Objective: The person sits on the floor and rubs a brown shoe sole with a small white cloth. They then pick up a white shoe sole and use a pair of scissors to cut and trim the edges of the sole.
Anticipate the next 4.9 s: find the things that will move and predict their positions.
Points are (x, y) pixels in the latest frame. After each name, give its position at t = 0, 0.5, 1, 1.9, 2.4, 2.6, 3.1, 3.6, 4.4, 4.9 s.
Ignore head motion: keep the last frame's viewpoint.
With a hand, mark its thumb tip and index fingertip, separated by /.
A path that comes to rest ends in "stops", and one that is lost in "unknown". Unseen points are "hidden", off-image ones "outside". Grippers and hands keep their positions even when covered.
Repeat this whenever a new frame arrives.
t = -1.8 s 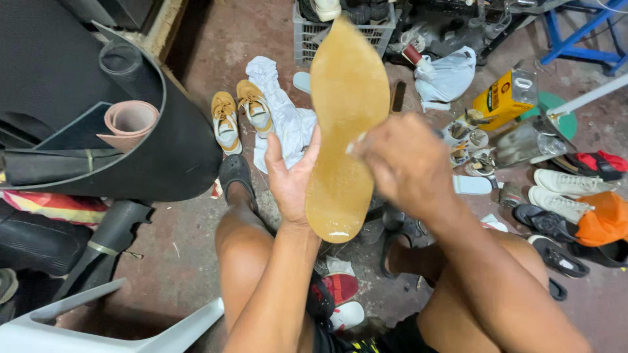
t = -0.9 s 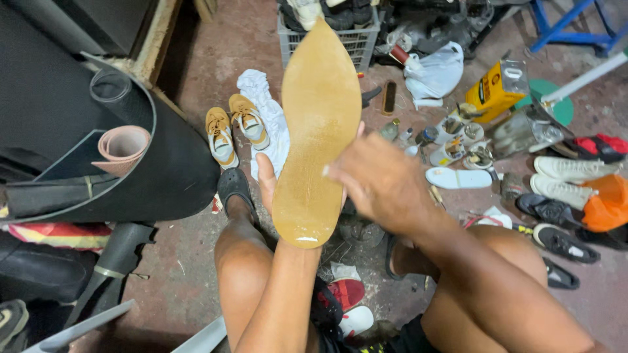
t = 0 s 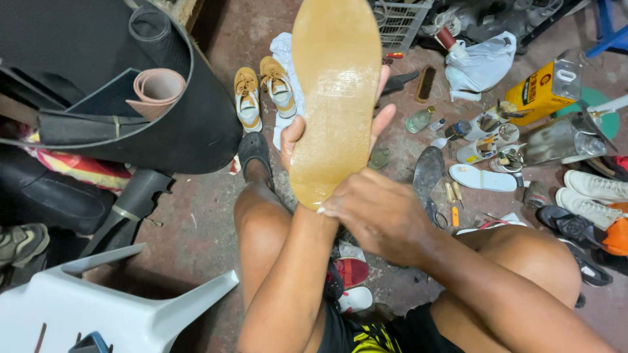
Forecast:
tan rubber shoe sole: (336, 98) (358, 112) (336, 121) (341, 126) (338, 118) (341, 116) (364, 122) (360, 135) (378, 182) (371, 186)
small white cloth wad: (322, 209) (320, 198) (323, 209) (333, 188) (346, 180) (337, 184) (379, 140) (366, 156) (372, 123) (359, 145)
left hand: (295, 118)/(340, 59) (330, 117)/(358, 92) (308, 119)/(341, 83) (311, 123)/(344, 80) (299, 117)/(339, 73) (302, 123)/(344, 87) (341, 138)/(351, 124) (331, 120)/(379, 104) (356, 126)/(387, 99) (354, 116)/(396, 105)
right hand: (335, 215)/(326, 205) (327, 205)/(332, 196) (336, 216)/(330, 206) (341, 190)/(342, 184) (352, 183)/(355, 178) (356, 187)/(346, 182) (385, 144)/(391, 134) (374, 162)/(377, 154) (379, 127)/(384, 119) (368, 149)/(367, 143)

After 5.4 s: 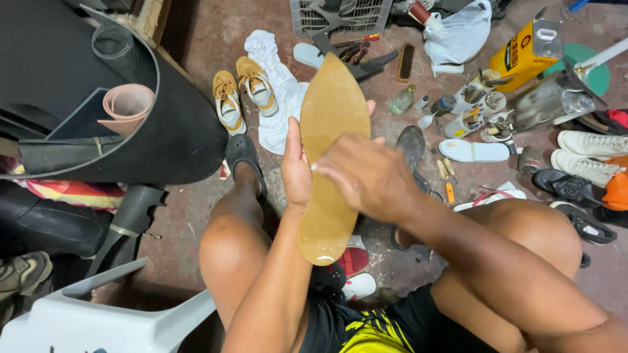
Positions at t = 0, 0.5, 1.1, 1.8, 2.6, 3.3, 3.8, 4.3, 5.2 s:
tan rubber shoe sole: (332, 147) (321, 156) (352, 175) (352, 184) (360, 183) (333, 199) (333, 212) (335, 220) (335, 220)
small white cloth wad: (315, 167) (338, 146) (358, 111) (334, 119) (361, 106) (437, 161) (460, 177) (361, 186) (366, 183)
left hand: (291, 129)/(339, 105) (278, 122)/(322, 93) (315, 127)/(353, 112) (313, 135)/(347, 113) (316, 130)/(366, 117) (310, 172)/(326, 173) (317, 203)/(324, 209) (364, 186)/(362, 180) (367, 181)/(364, 176)
right hand: (326, 169)/(326, 166) (342, 147)/(349, 142) (361, 112)/(367, 107) (339, 122)/(343, 116) (367, 109)/(374, 101) (590, 89)/(587, 89) (465, 179)/(464, 178) (401, 192)/(397, 189) (370, 186)/(370, 187)

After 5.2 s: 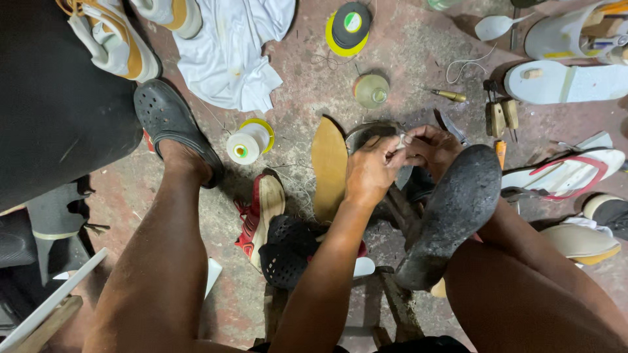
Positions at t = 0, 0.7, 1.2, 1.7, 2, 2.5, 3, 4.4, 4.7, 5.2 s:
tan rubber shoe sole: (329, 167) (329, 167) (329, 167) (329, 167) (329, 167) (329, 167) (329, 167) (329, 167) (345, 161) (323, 294)
small white cloth wad: (402, 142) (405, 170) (453, 128) (454, 74) (428, 84) (419, 90) (418, 91) (478, 116) (503, 133) outside
small glass bottle of yellowish liquid: (371, 91) (371, 91) (371, 91) (401, 101) (398, 105) (390, 114) (391, 113) (433, 50) stops
left hand: (404, 152)/(400, 138) (408, 182)/(382, 164) (388, 120)/(369, 73) (404, 118)/(393, 89) (397, 132)/(387, 100) (389, 149)/(371, 119) (390, 149)/(374, 115) (323, 104)/(302, 106) (347, 127)/(305, 130) (312, 143)/(312, 104)
right hand: (408, 140)/(407, 137) (404, 171)/(398, 170) (463, 126)/(459, 127) (458, 79)/(454, 74) (429, 84)/(427, 78) (423, 89)/(418, 88) (422, 90)/(419, 89) (489, 112)/(483, 113) (511, 131)/(504, 135) outside

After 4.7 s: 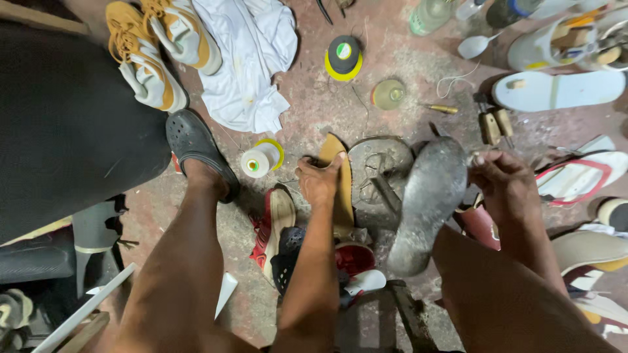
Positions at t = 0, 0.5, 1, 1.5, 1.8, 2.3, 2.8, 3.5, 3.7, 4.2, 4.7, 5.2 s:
tan rubber shoe sole: (339, 184) (279, 310) hidden hidden hidden outside outside outside outside outside (352, 271) (354, 203)
small white cloth wad: (476, 159) outside hidden outside outside outside outside outside outside outside hidden (539, 335)
left hand: (343, 157)/(308, 160) (302, 164)/(303, 135) outside outside outside outside outside outside outside outside (303, 203)/(348, 174) (345, 164)/(369, 162)
right hand: (482, 157)/(477, 160) outside unknown

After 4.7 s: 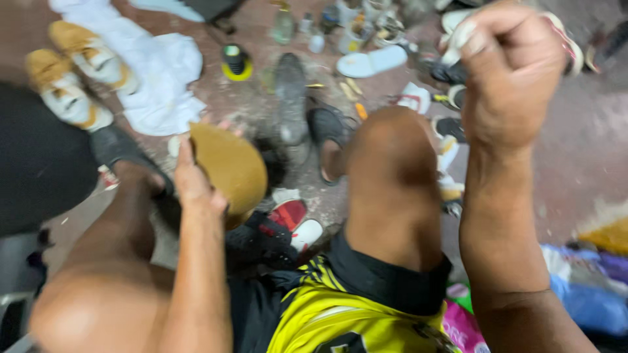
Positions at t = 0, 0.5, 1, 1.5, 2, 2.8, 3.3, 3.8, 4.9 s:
tan rubber shoe sole: (232, 172) (246, 180) (251, 175) (258, 169) (267, 159) hidden hidden hidden hidden
tan rubber shoe sole with white smudges: hidden (397, 211) (397, 211) (399, 200) (406, 220) (447, 209) (168, 118) (31, 208) (149, 250)
small white cloth wad: (459, 41) (413, 215) (402, 212) (397, 204) (450, 219) outside hidden hidden outside
left hand: (181, 137)/(209, 117) (235, 150)/(254, 146) (234, 152)/(238, 151) (229, 153)/(230, 153) (161, 94)/(157, 80) unknown
right hand: (472, 37)/(471, 38) (409, 210)/(407, 210) (400, 193)/(395, 194) (400, 188)/(394, 186) (457, 218)/(453, 213) outside outside outside outside

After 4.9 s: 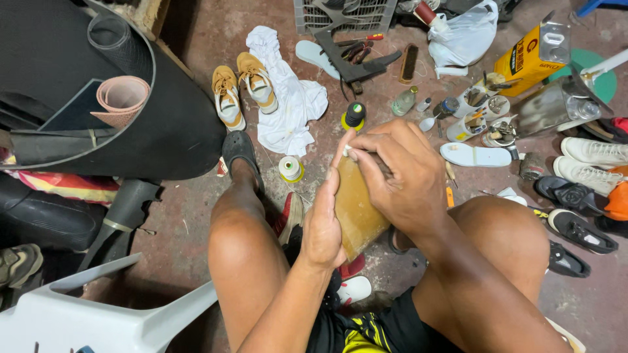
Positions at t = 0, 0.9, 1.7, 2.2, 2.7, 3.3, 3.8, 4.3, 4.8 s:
tan rubber shoe sole with white smudges: (357, 206) (354, 201) (351, 209) (349, 208) (342, 213) (341, 203) (319, 192) (316, 186) (324, 201)
small white cloth wad: (348, 151) (351, 145) (336, 148) (337, 148) (323, 169) (333, 154) (318, 194) (361, 183) (351, 191)
left hand: (329, 168)/(350, 132) (321, 166)/(341, 131) (320, 165)/(337, 130) (318, 164)/(338, 131) (312, 163)/(334, 129) (296, 162)/(332, 129) (280, 155)/(321, 125) (257, 153)/(301, 120) (258, 157)/(283, 120)
right hand: (357, 151)/(357, 142) (357, 145)/(355, 138) (343, 149)/(342, 144) (347, 151)/(347, 145) (332, 167)/(332, 160) (339, 158)/(342, 151) (326, 185)/(324, 176) (363, 189)/(363, 183) (357, 189)/(354, 184)

